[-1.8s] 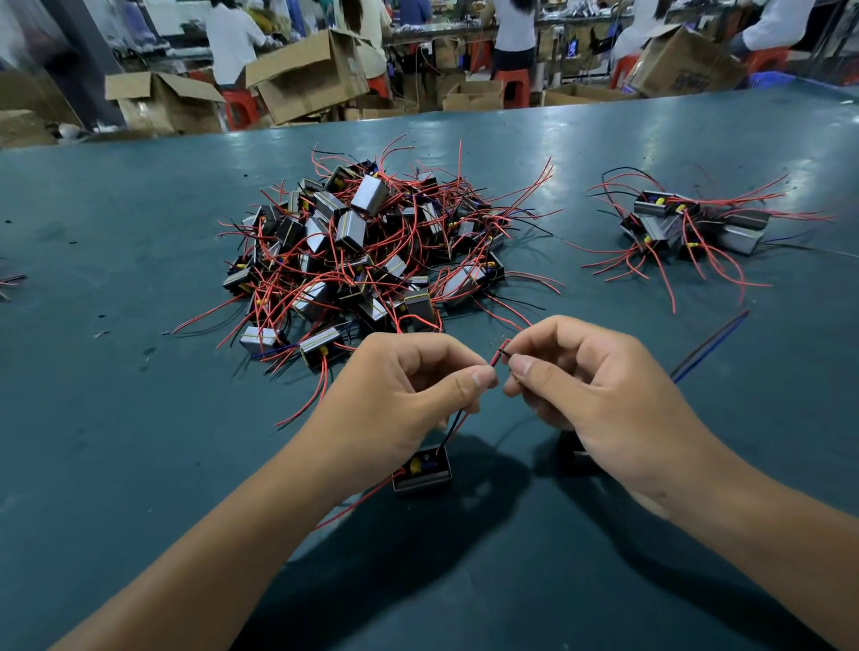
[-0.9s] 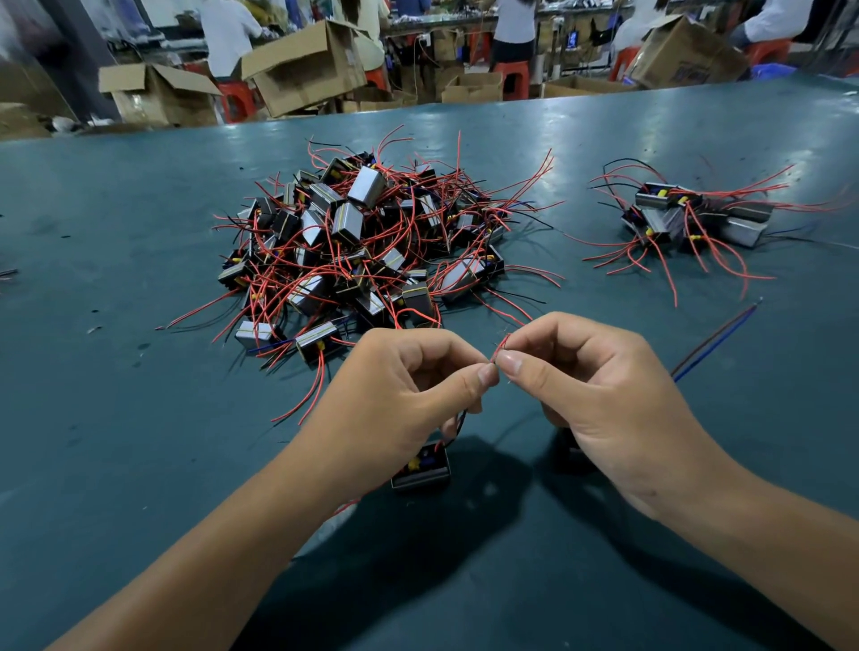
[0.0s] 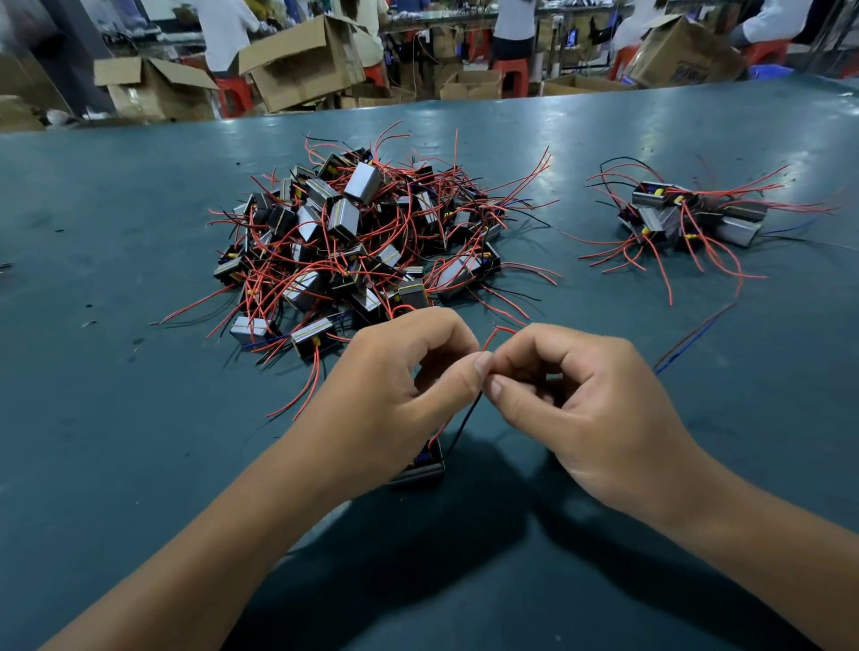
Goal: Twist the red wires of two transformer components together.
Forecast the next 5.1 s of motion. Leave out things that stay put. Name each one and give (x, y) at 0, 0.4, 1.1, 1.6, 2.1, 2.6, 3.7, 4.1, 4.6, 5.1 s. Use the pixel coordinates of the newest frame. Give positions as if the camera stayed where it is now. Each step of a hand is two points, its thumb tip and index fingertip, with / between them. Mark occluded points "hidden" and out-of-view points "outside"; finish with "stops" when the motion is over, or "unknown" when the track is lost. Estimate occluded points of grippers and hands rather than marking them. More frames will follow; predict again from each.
left hand: (488, 357)/(474, 379) (461, 346)/(468, 379) (461, 361)/(470, 361) (475, 388)/(468, 403) (458, 363)/(468, 363) (469, 373)/(475, 365) (490, 390)/(473, 410) (486, 376)/(475, 391) (479, 366)/(478, 360) (480, 363)/(490, 344)
right hand: (483, 386)/(489, 395) (482, 378)/(488, 391) (479, 401)/(486, 411) (482, 407)/(489, 415) (486, 394)/(496, 404) (487, 401)/(496, 407) (488, 409)/(499, 415) (493, 382)/(508, 395) (491, 377)/(502, 389) (493, 369)/(509, 381)

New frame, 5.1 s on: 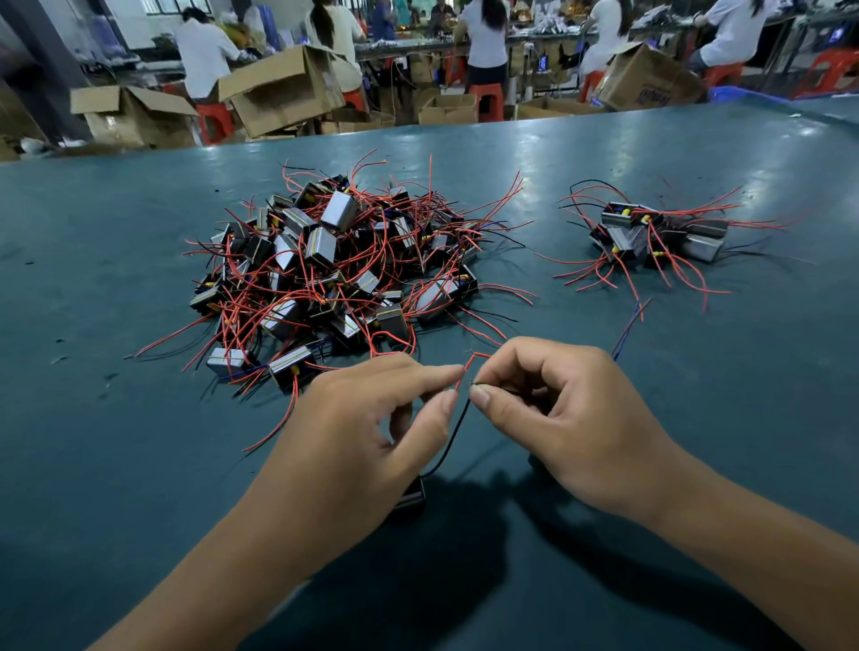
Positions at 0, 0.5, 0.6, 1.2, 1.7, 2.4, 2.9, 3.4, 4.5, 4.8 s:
small black transformer with red wires: (408, 493) (402, 491) (399, 490) (392, 493) (397, 466) (455, 431) (449, 389) (458, 389) (605, 237) (605, 237)
small black transformer with red and blue wires: hidden (533, 457) (535, 457) (555, 459) (532, 419) (482, 418) (483, 383) (482, 376) hidden hidden
left hand: (453, 390)/(463, 369) (467, 406)/(461, 416) (459, 398)/(450, 412) (420, 444)/(413, 421) (425, 451)/(412, 419) (445, 411)/(436, 412) (429, 372)/(430, 371) (438, 370)/(440, 365) (441, 375)/(443, 373) (433, 373)/(435, 373)
right hand: (467, 393)/(482, 406) (468, 387)/(472, 399) (471, 383)/(475, 399) (556, 382)/(505, 357) (508, 429)/(526, 378) (475, 402)/(488, 411) (488, 376)/(483, 369) (469, 385)/(480, 362) (621, 192)/(636, 186) (482, 259)/(470, 254)

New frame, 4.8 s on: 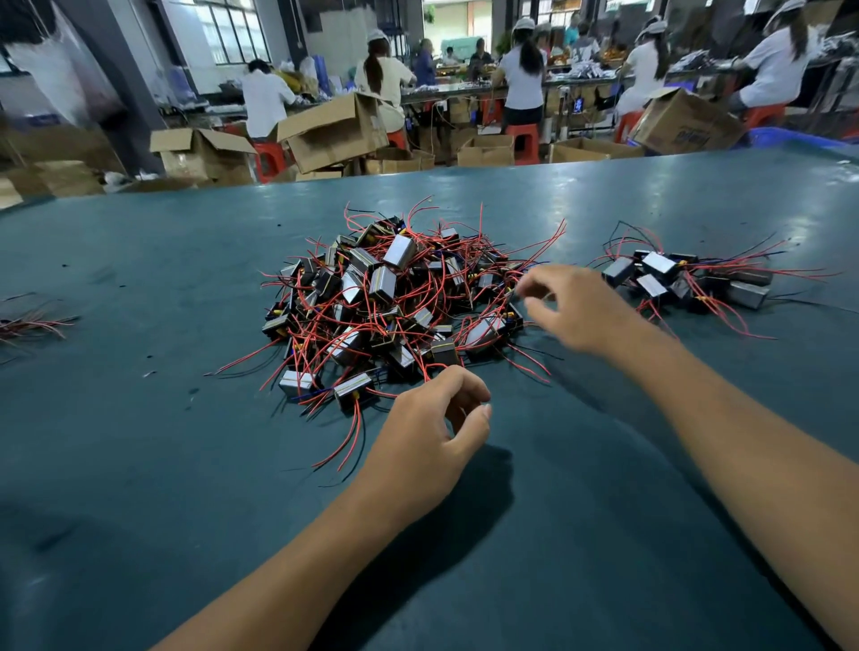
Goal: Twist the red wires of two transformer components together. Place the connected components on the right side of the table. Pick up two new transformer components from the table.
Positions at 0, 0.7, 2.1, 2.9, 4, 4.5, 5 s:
small black transformer with red wires: (443, 350) (443, 346) (493, 397) (491, 416) (473, 455) (467, 453) (468, 460)
left hand: (488, 407)/(490, 407) (425, 345)/(402, 392) (500, 421)/(479, 389) (496, 434)/(479, 405) (473, 476)/(452, 445) (465, 471)/(445, 440) (367, 387)/(353, 374)
right hand: (530, 301)/(518, 296) (439, 355)/(450, 330) (519, 406)/(508, 375) (508, 448)/(500, 403) (548, 409)/(573, 425) (560, 413)/(569, 422) (546, 413)/(557, 425)

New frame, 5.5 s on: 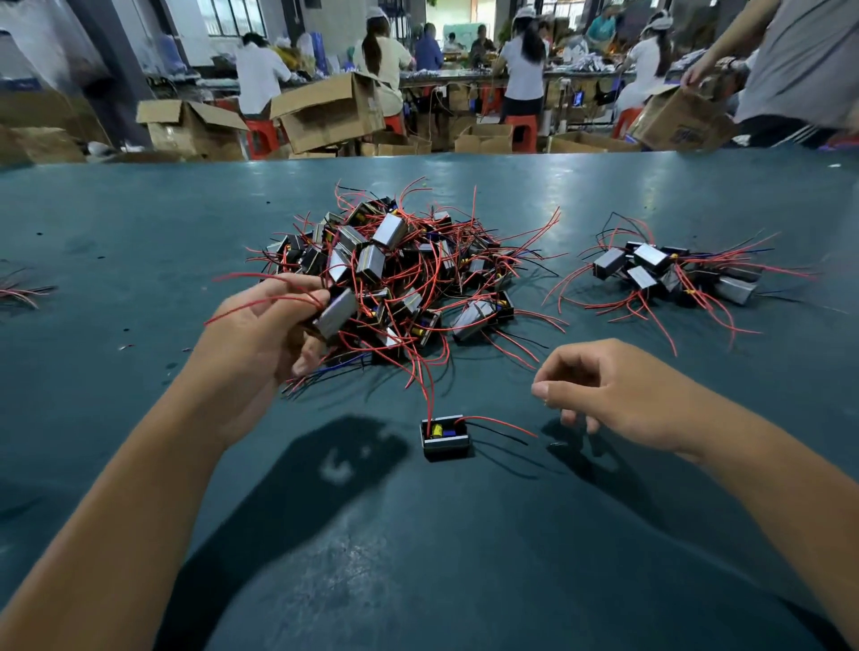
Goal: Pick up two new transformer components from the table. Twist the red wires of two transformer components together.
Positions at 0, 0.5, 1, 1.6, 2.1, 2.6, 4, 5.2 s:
small black transformer with red wires: (444, 436) (444, 436) (444, 436) (444, 436) (444, 436) (452, 433) (448, 450) (456, 450)
small black transformer with red wires: (333, 313) (481, 377) (522, 365) (573, 425) (572, 430) (561, 433) hidden hidden
left hand: (324, 305)/(329, 294) (476, 380)/(485, 327) (489, 402)/(482, 333) (459, 394)/(458, 401) (456, 408)/(469, 402) (477, 442)/(466, 415) (463, 402)/(458, 403) (478, 391)/(473, 397)
right hand: (529, 386)/(539, 398) (503, 374)/(494, 366) (535, 339)/(516, 337) (559, 401)/(557, 405) (556, 332)/(550, 328) (511, 400)/(522, 403) (510, 382)/(508, 393) (493, 372)/(489, 381)

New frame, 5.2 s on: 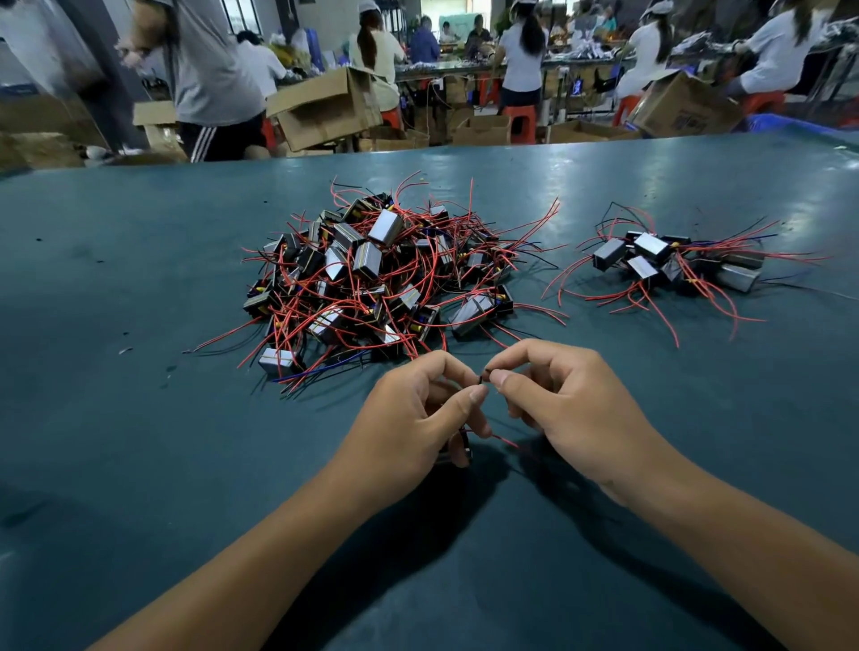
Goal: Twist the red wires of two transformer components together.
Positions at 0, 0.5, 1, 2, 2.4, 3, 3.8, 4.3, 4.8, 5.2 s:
small black transformer with red wires: (454, 447) (454, 443) (465, 445) (459, 447) (459, 447) (462, 446) (471, 459) stops
left hand: (477, 387)/(472, 394) (477, 388)/(472, 394) (491, 403)/(480, 410) (465, 392)/(475, 376) (470, 394)/(467, 388) (471, 390)/(471, 414) (460, 398)/(480, 372) (471, 394)/(466, 392) (471, 395)/(469, 417) (465, 392)/(471, 359)
right hand: (491, 368)/(487, 377) (485, 374)/(486, 384) (487, 380)/(490, 395) (484, 392)/(498, 403) (481, 405)/(489, 415) (483, 398)/(491, 409) (487, 396)/(496, 408) (480, 403)/(488, 414) (482, 398)/(485, 404) (485, 391)/(499, 403)

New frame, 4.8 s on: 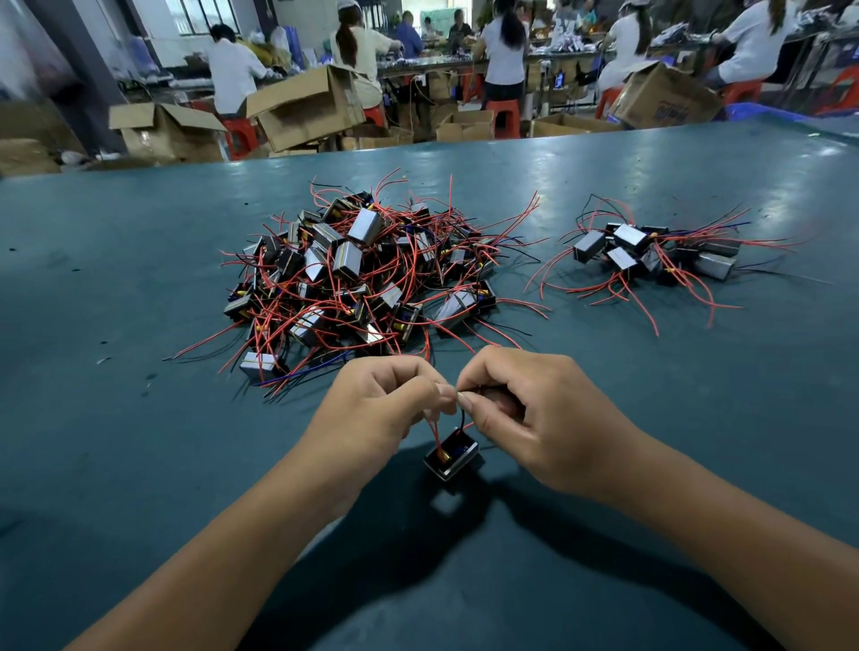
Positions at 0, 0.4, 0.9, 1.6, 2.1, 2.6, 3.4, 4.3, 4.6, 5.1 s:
small black transformer with red wires: (451, 455) (453, 451) (445, 456) (456, 468) (453, 473) (454, 466) (451, 459) (456, 451) (451, 452) (455, 478)
small black transformer with red wires: (496, 430) (497, 427) (493, 430) (492, 432) (489, 437) hidden hidden hidden (483, 409) (491, 405)
left hand: (452, 392)/(449, 414) (445, 389)/(450, 357) (448, 386)/(442, 367) (452, 391)/(455, 381) (453, 397)/(461, 379) (449, 386)/(450, 387) (447, 376)/(448, 396) (472, 401)/(468, 384) (459, 396)/(454, 404) (458, 422)/(458, 412)
right hand: (463, 395)/(466, 400) (466, 388)/(480, 399) (464, 389)/(475, 400) (466, 397)/(471, 405) (466, 404)/(469, 412) (462, 400)/(473, 410) (459, 390)/(470, 400) (468, 373)/(473, 388) (473, 374)/(481, 393) (499, 367)/(497, 386)

